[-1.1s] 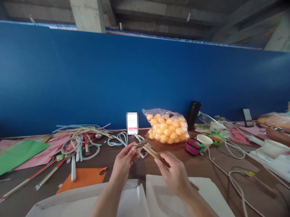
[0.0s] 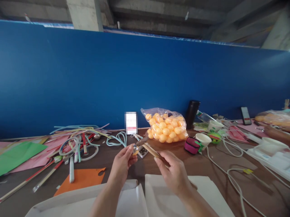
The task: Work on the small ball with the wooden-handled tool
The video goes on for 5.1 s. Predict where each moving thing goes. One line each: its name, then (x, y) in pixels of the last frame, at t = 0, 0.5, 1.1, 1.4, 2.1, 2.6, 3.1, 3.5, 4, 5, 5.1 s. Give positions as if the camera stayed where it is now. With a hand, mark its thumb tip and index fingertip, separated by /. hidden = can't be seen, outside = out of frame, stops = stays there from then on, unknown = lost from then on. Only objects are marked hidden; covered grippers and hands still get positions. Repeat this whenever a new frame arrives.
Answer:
left hand: (134, 146)/(134, 146) (134, 146)/(134, 144) (129, 146)/(131, 146) (129, 146)/(130, 148) (129, 146)/(130, 149) (129, 146)/(130, 149) (129, 146)/(130, 149) (129, 145)/(130, 149) (128, 145)/(130, 148) stops

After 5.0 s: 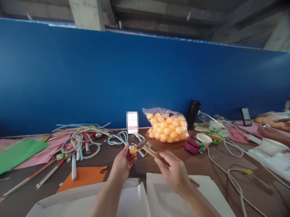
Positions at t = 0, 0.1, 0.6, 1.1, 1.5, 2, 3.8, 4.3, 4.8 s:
wooden-handled hammer: (161, 159) (162, 157) (169, 171) (167, 176) stops
right hand: (160, 159)/(156, 155) (161, 158)/(158, 154) (173, 172)/(167, 170) (168, 178)/(163, 173) (151, 150)/(150, 152) (145, 151)/(145, 149) (146, 146)/(146, 144) (147, 143)/(147, 143) (148, 150)/(149, 150)

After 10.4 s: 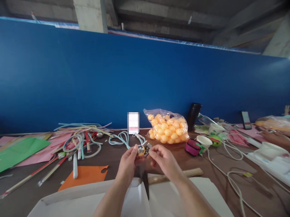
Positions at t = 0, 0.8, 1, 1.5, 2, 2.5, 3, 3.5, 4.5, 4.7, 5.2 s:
wooden-handled hammer: (168, 177) (167, 169) (167, 161) (165, 159) (163, 159) (164, 160) (163, 160) (165, 159) (163, 161) stops
left hand: (138, 145)/(142, 149) (136, 145)/(137, 149) (137, 145)/(138, 149) (136, 145)/(137, 149) (136, 146)/(136, 149) (135, 146)/(136, 149) (135, 146)/(136, 149) (134, 145)/(138, 144) (133, 146)/(135, 146) stops
right hand: (151, 152)/(151, 155) (175, 173)/(167, 170) (168, 164)/(162, 159) (165, 162)/(159, 155) (164, 163)/(158, 157) (164, 163)/(158, 157) (164, 163)/(158, 156) (166, 162)/(161, 155) (163, 164)/(158, 156) stops

